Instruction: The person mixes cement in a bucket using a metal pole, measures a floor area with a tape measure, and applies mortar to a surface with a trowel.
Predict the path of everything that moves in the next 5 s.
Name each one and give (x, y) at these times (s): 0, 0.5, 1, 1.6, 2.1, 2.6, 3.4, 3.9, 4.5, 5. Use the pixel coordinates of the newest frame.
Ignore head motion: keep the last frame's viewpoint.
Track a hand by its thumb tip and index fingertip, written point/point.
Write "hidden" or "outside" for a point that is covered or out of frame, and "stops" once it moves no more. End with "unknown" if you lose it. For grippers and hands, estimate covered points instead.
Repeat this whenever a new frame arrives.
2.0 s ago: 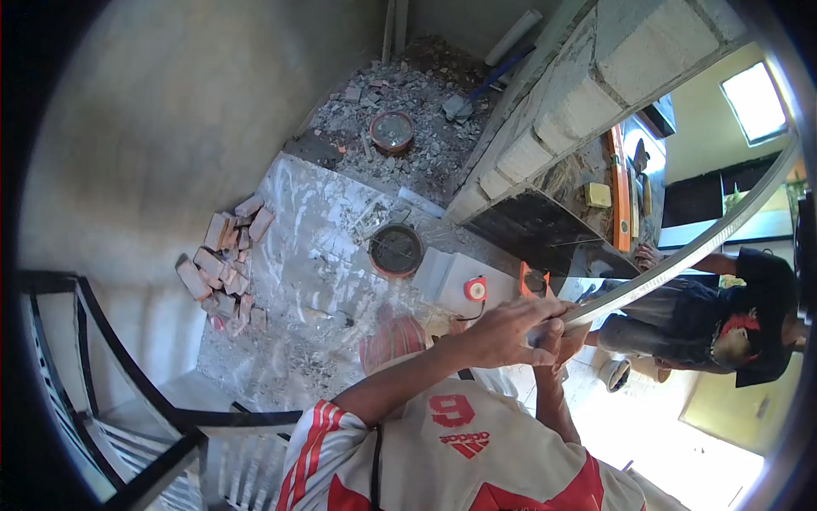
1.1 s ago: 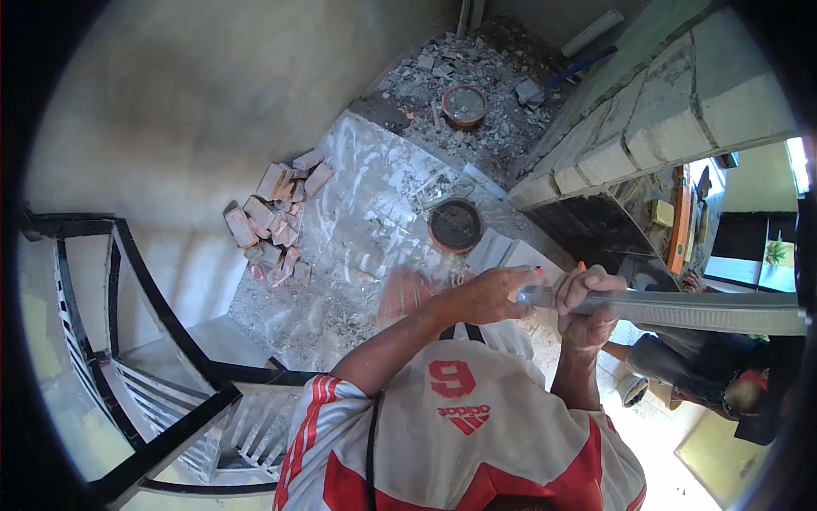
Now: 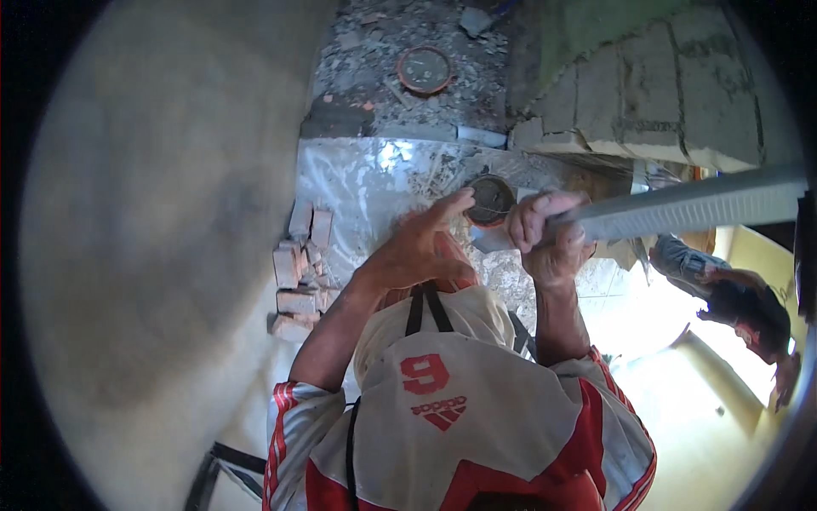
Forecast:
long grey metal pole: (606, 218) (569, 64) (495, 4) (506, 59) (472, 105) (447, 49) (423, 22) (433, 35) (425, 52) (426, 38)
left hand: (475, 268)/(474, 220) (441, 152)/(443, 121) (413, 78)/(418, 56) (402, 108)/(408, 109) (431, 135)/(433, 124) (377, 51)/(377, 53) (381, 38)/(377, 37) (391, 69)/(387, 72) (428, 44)/(439, 34) (446, 26)/(446, 19)
right hand: (582, 240)/(542, 201) (530, 65)/(509, 57) (462, 2)/(457, 7) (476, 21)/(456, 23) (495, 77)/(484, 71) (449, 31)/(452, 36) (412, 37)/(418, 37) (419, 43)/(424, 48) (418, 54)/(421, 54) (418, 35)/(425, 40)

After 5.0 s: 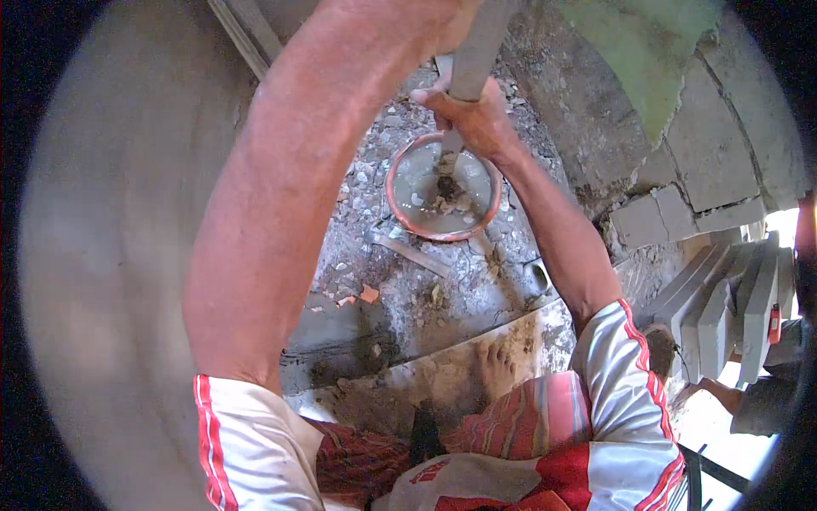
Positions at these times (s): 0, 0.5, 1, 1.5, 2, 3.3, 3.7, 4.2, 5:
long grey metal pole: (470, 74) (447, 83) (431, 106) (451, 103) (443, 61) (421, 68) (411, 104) (427, 103) (425, 127)
right hand: (417, 100)/(436, 111) (412, 121)/(426, 126) (409, 146)/(419, 150) (415, 144)/(430, 150) (402, 93)/(413, 97) (385, 99)/(398, 99) (394, 139)/(407, 138) (403, 130)/(419, 140) (402, 163)/(407, 160)

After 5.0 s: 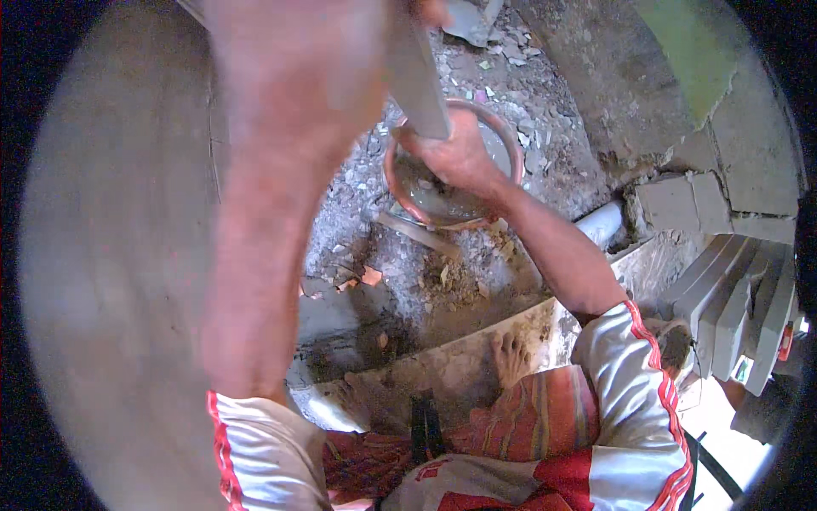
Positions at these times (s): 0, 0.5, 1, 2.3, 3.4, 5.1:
long grey metal pole: (424, 102) (437, 86) (461, 27) (429, 22) (409, 14) (438, 65)
right hand: (397, 139)/(403, 133) (399, 119)/(408, 116) (414, 66)/(435, 67) (369, 69)/(388, 67) (355, 73)/(383, 70) (379, 117)/(398, 112)

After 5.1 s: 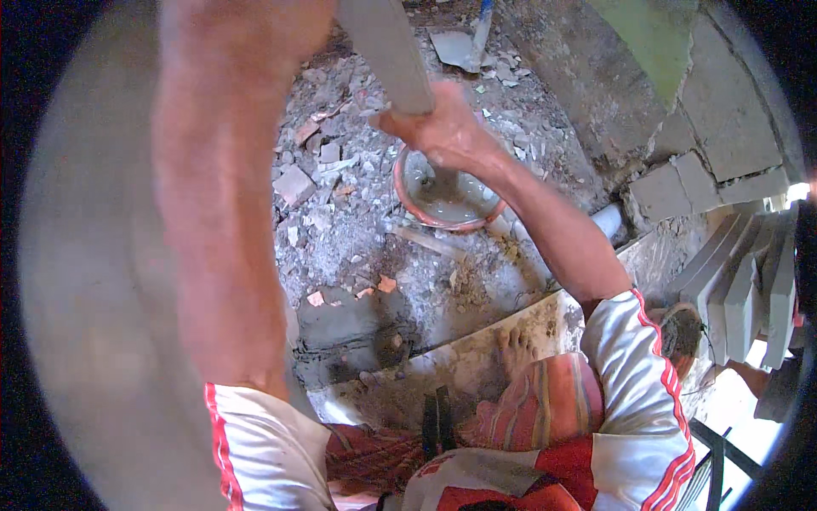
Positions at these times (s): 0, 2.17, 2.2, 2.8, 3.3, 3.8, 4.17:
long grey metal pole: (402, 79) (405, 151) (405, 149) (411, 93) (414, 110) (379, 82) (394, 109)
right hand: (381, 128)/(397, 125) (398, 175)/(400, 168) (397, 173)/(400, 166) (395, 130)/(403, 123) (401, 148)/(412, 147) (360, 121)/(374, 113) (386, 141)/(394, 135)

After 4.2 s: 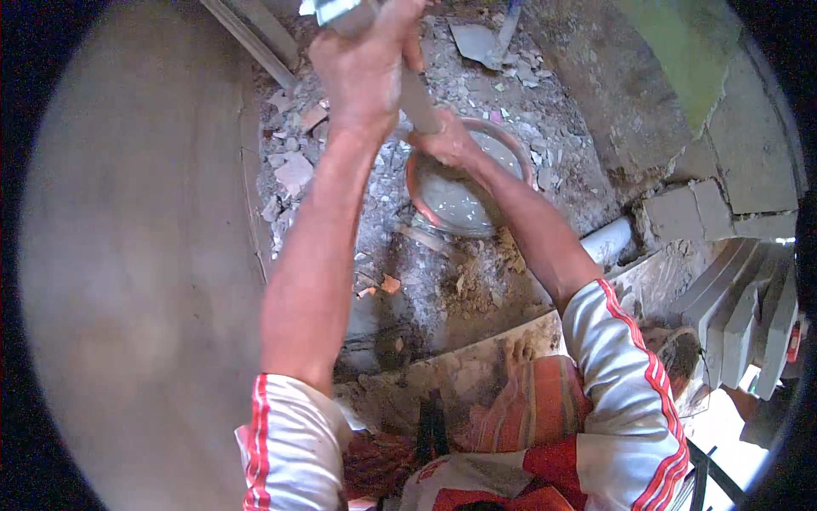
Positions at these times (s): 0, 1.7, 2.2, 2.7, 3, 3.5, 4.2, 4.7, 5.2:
long grey metal pole: (419, 106) (433, 113) (431, 127) (425, 142) (439, 135) (445, 74) (452, 110) (465, 143) (449, 82)
right hand: (402, 137)/(411, 131) (409, 97)/(427, 91) (416, 151)/(429, 148) (408, 166)/(419, 163) (415, 155)/(423, 155) (415, 105)/(428, 101) (424, 139)/(439, 142) (432, 167)/(438, 161) (418, 110)/(429, 101)

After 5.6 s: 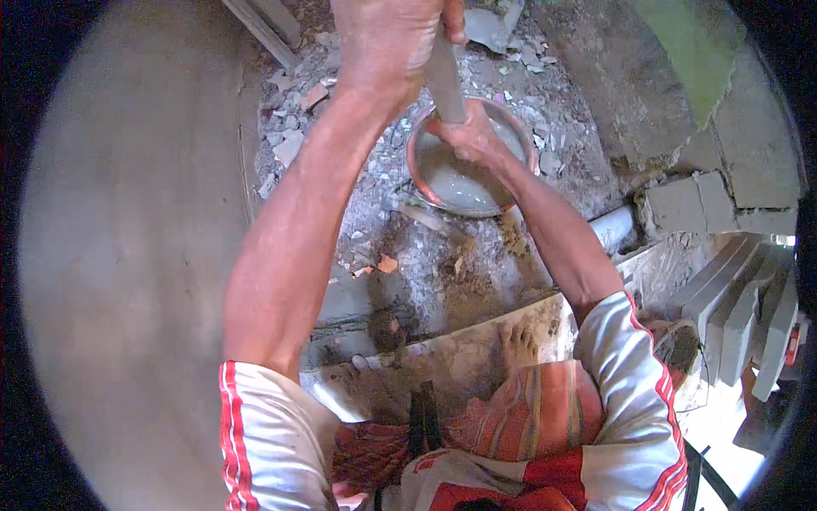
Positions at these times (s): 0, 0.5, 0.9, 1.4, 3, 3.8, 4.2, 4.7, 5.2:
long grey metal pole: (447, 92) (431, 83) (442, 69) (444, 33) (438, 135) (422, 66) (411, 123) (419, 77) (439, 103)
right hand: (425, 127)/(435, 123) (402, 125)/(421, 129) (414, 103)/(422, 95) (406, 59)/(420, 56) (417, 150)/(424, 154) (393, 108)/(410, 113) (401, 154)/(407, 148) (401, 117)/(410, 107) (418, 125)/(423, 119)

